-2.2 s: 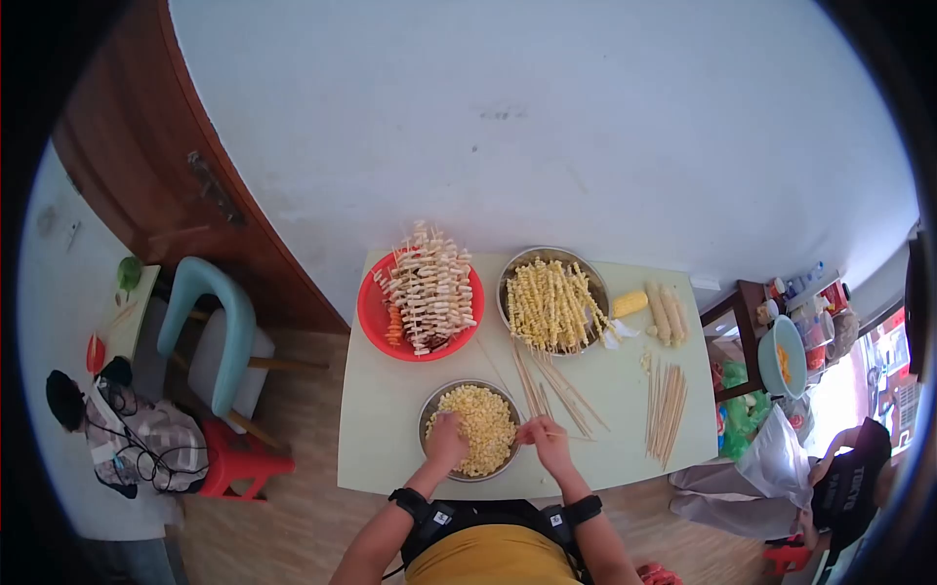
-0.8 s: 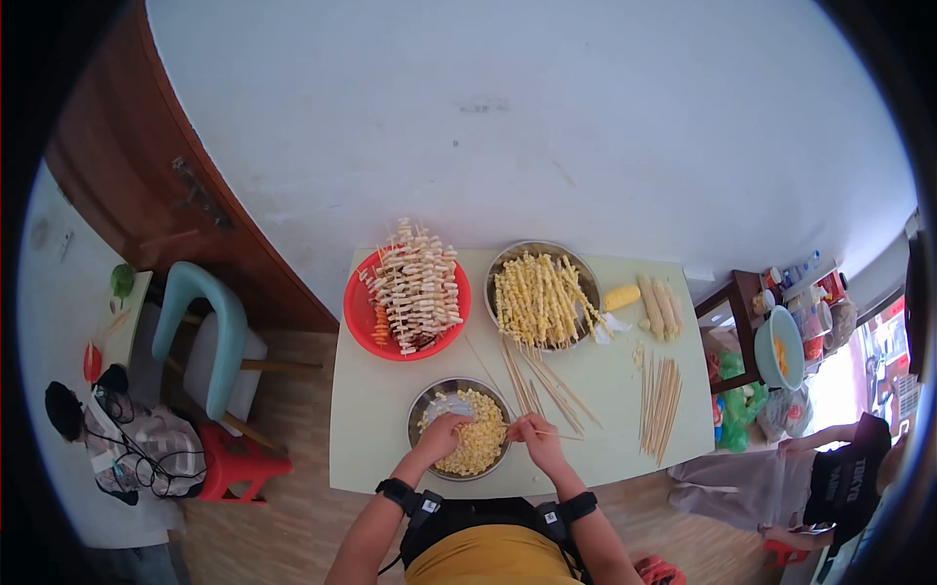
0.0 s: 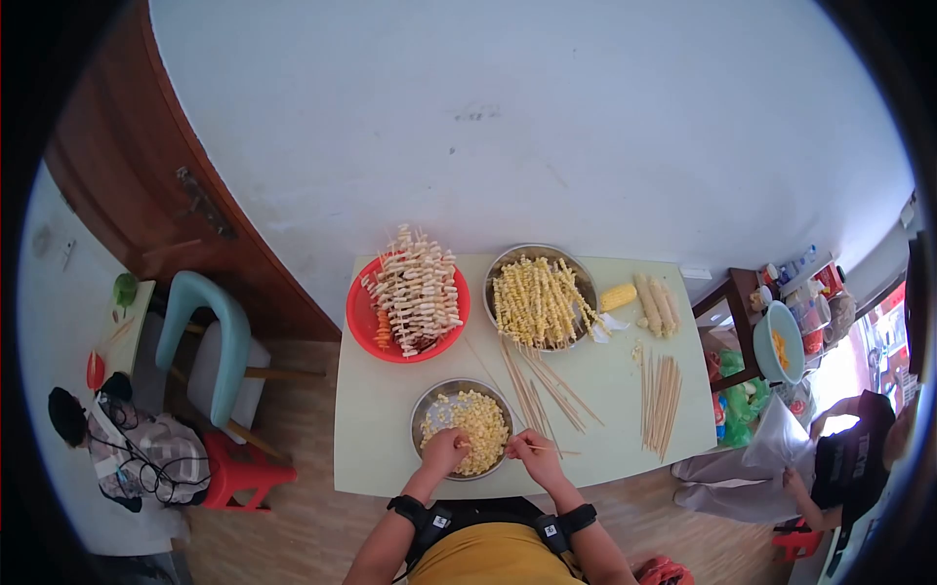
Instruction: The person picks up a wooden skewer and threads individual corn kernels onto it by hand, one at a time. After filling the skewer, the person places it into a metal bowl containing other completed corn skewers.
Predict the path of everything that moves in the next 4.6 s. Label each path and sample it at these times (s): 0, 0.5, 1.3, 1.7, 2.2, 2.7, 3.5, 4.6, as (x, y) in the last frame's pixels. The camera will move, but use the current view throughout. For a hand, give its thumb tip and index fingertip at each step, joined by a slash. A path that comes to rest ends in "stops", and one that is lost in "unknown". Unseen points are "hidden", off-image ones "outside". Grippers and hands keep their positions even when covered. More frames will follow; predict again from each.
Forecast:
wooden skewer with corn kernels: (539, 448) (548, 448) (539, 454) (537, 457) (518, 469) (509, 458) (505, 440) (543, 428)
left hand: (467, 450)/(464, 438) (460, 439)/(455, 421) (462, 429)/(463, 423) (463, 435)/(464, 427) (458, 437)/(458, 430) (470, 440)/(471, 433) (496, 445)/(499, 435) (450, 450)/(450, 447)
right hand: (514, 441)/(513, 447) (522, 439)/(518, 446) (511, 442)/(507, 447) (507, 444)/(503, 450) (488, 455)/(493, 455) (487, 450)/(491, 449) (531, 426)/(513, 439) (543, 424)/(531, 431)

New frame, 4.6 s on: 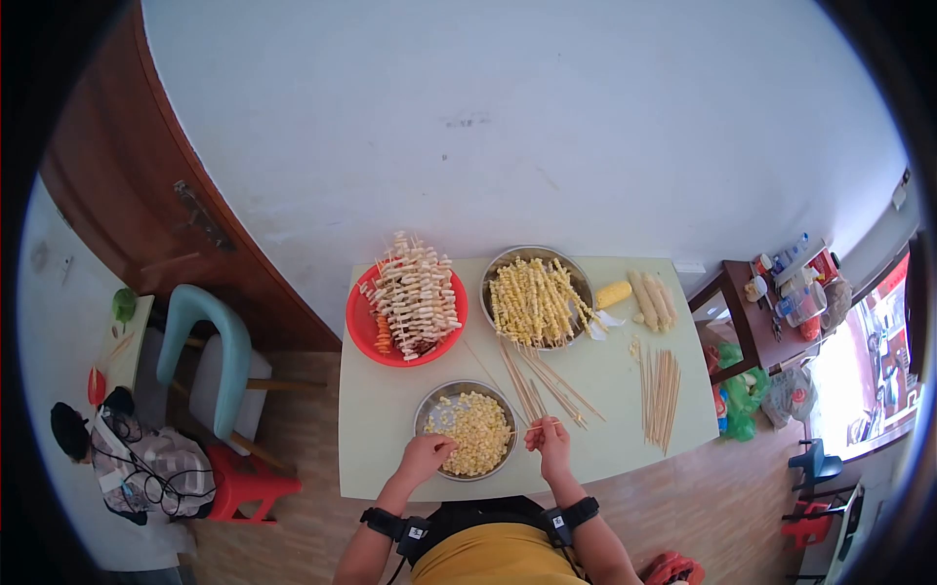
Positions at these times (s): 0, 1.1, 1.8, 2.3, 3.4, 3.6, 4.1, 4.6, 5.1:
wooden skewer with corn kernels: (545, 424) (547, 440) (548, 441) (551, 441) (553, 444) (554, 443) (554, 437) (484, 424) (477, 427)
left hand: (454, 450)/(454, 447) (476, 447)/(473, 439) (472, 435)/(476, 430) (467, 434)/(473, 429) (468, 436)/(474, 430) (467, 437)/(475, 431) (465, 435)/(472, 431) (447, 427)/(451, 425) (426, 425)/(430, 425)
right hand: (545, 420)/(533, 428) (517, 438)/(512, 439) (511, 438)/(508, 440) (513, 439)/(508, 439) (515, 440)/(509, 441) (515, 439)/(508, 440) (516, 434)/(507, 435) (507, 431)/(499, 426) (530, 425)/(517, 426)

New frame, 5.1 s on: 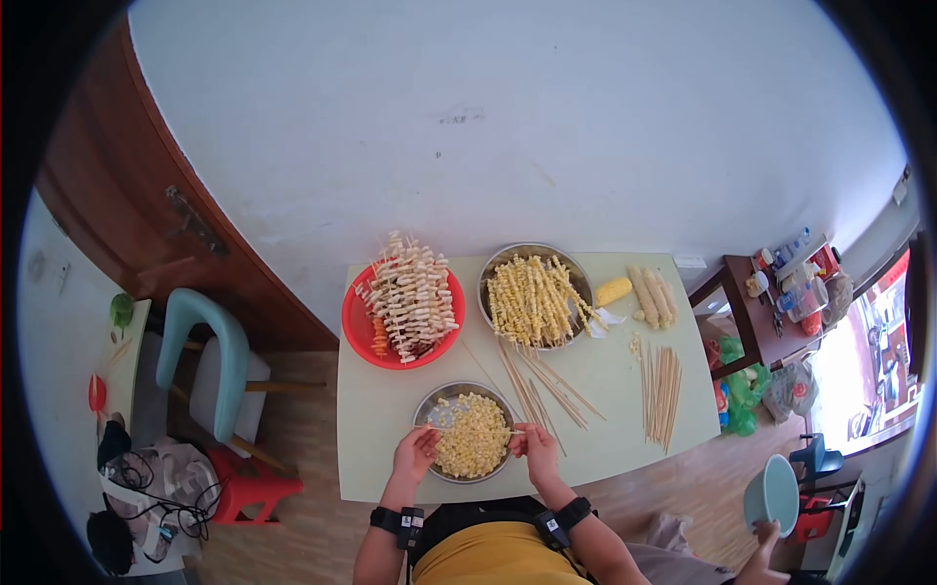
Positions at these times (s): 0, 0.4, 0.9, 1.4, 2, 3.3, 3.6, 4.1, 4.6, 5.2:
wooden skewer with corn kernels: (476, 430) (470, 435) (460, 428) (454, 425) (467, 428) (550, 443) (547, 442) (548, 439) (551, 438) (555, 428)
left hand: (425, 429)/(429, 428) (481, 441)/(487, 440) (462, 429)/(467, 428) (465, 430)/(471, 430) (447, 416)/(452, 420) (462, 435)/(469, 431) (463, 437)/(469, 431) (468, 438)/(470, 433) stops
right hand: (530, 428)/(517, 428) (513, 436)/(500, 437) (501, 444)/(499, 436) (493, 453)/(495, 451) (508, 449)/(502, 437) (512, 437)/(498, 441) (507, 437)/(494, 440) (509, 435)/(495, 441) (511, 433)/(496, 442) (520, 428)/(504, 438)

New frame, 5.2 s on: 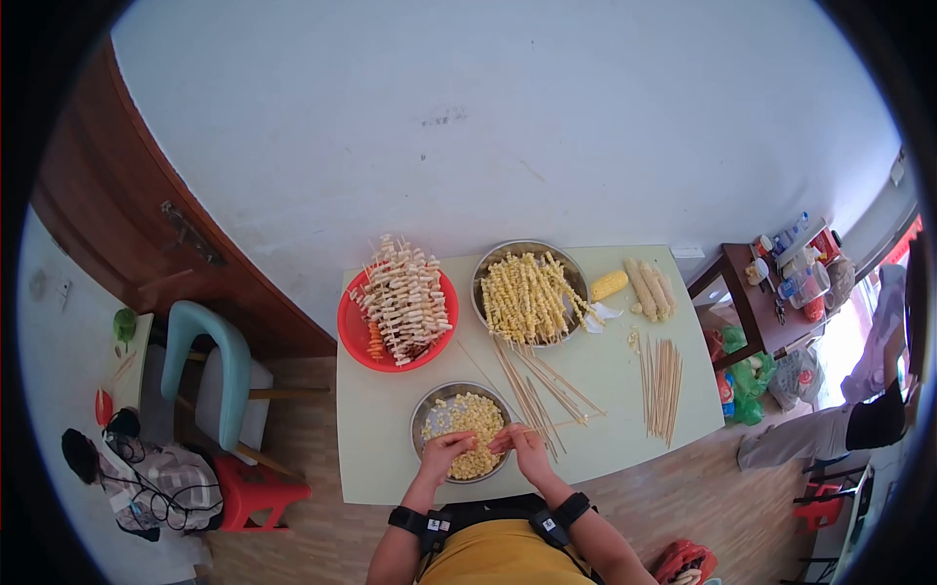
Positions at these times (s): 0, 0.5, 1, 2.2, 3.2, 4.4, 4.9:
wooden skewer with corn kernels: (550, 426) (545, 435) (472, 433) (504, 471) (531, 447) (545, 444) (547, 439)
left hand: (469, 441)/(472, 435) (474, 441)/(478, 438) (410, 431)/(415, 430) (499, 463)/(504, 473) (449, 451)/(457, 439) (451, 450)/(455, 442) (452, 454)/(458, 448)
right hand: (515, 427)/(499, 438) (511, 432)/(493, 439) (536, 427)/(521, 423) (489, 457)/(476, 444) (504, 441)/(491, 454) (511, 437)/(500, 453) (517, 435)/(503, 454)

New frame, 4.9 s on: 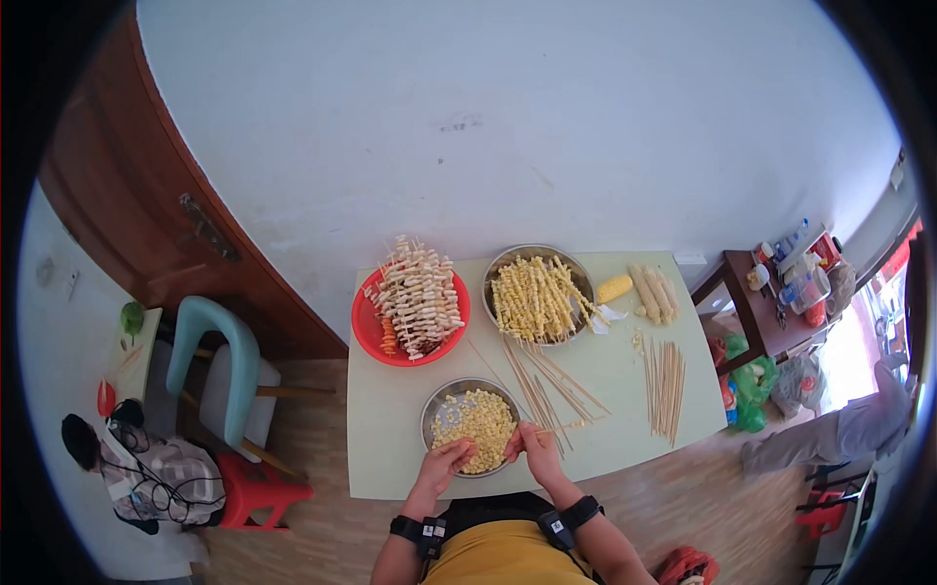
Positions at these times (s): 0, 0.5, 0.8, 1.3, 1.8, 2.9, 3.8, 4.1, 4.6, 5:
wooden skewer with corn kernels: (556, 429) (562, 432) (560, 430) (564, 428) (546, 429) (462, 429) (538, 445) (568, 443) (571, 447) (557, 446)
left hand: (462, 446)/(468, 441) (459, 440)/(465, 436) (459, 443)/(465, 438) (467, 441)/(472, 437) (492, 438)/(497, 438) (477, 435)/(481, 438) (482, 445)/(488, 453) (470, 443)/(465, 437) (474, 440)/(473, 435) (470, 437)/(475, 432)
right hand: (527, 425)/(514, 443) (533, 423)/(520, 443) (529, 425)/(517, 445) (535, 422)/(521, 439) (519, 422)/(506, 435) (518, 429)/(503, 438) (504, 441)/(494, 442) (538, 429)/(526, 437) (540, 434)/(529, 441) (521, 435)/(512, 444)

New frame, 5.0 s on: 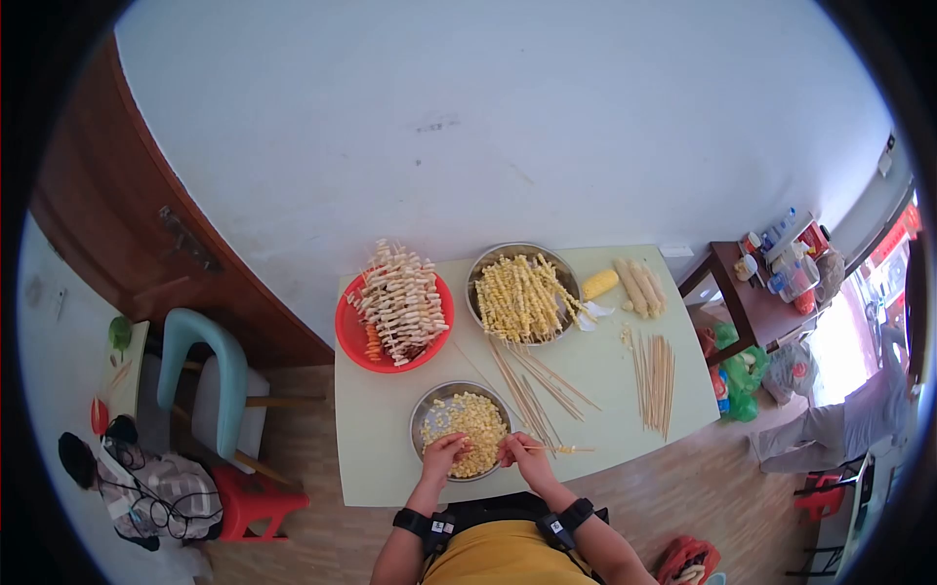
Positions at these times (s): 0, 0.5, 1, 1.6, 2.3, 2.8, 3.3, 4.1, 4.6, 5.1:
wooden skewer with corn kernels: (548, 448) (546, 448) (545, 447) (541, 444) (528, 450) (476, 429) (495, 429) (505, 432) (519, 434) (516, 430)
left hand: (459, 441)/(464, 436) (461, 443)/(462, 437) (463, 443)/(463, 441) (464, 443)/(463, 442) (470, 443)/(468, 441) (436, 436)/(434, 435) (482, 432)/(482, 430) (484, 431)/(488, 438) (487, 445)/(499, 440) (445, 452)/(451, 433)
right hand: (510, 439)/(502, 447) (510, 438)/(500, 446) (509, 437)/(499, 446) (506, 434)/(498, 444) (498, 440)/(493, 448) (526, 421)/(511, 417) (516, 421)/(497, 416) (520, 425)/(499, 423) (513, 433)/(508, 429) (507, 429)/(511, 430)

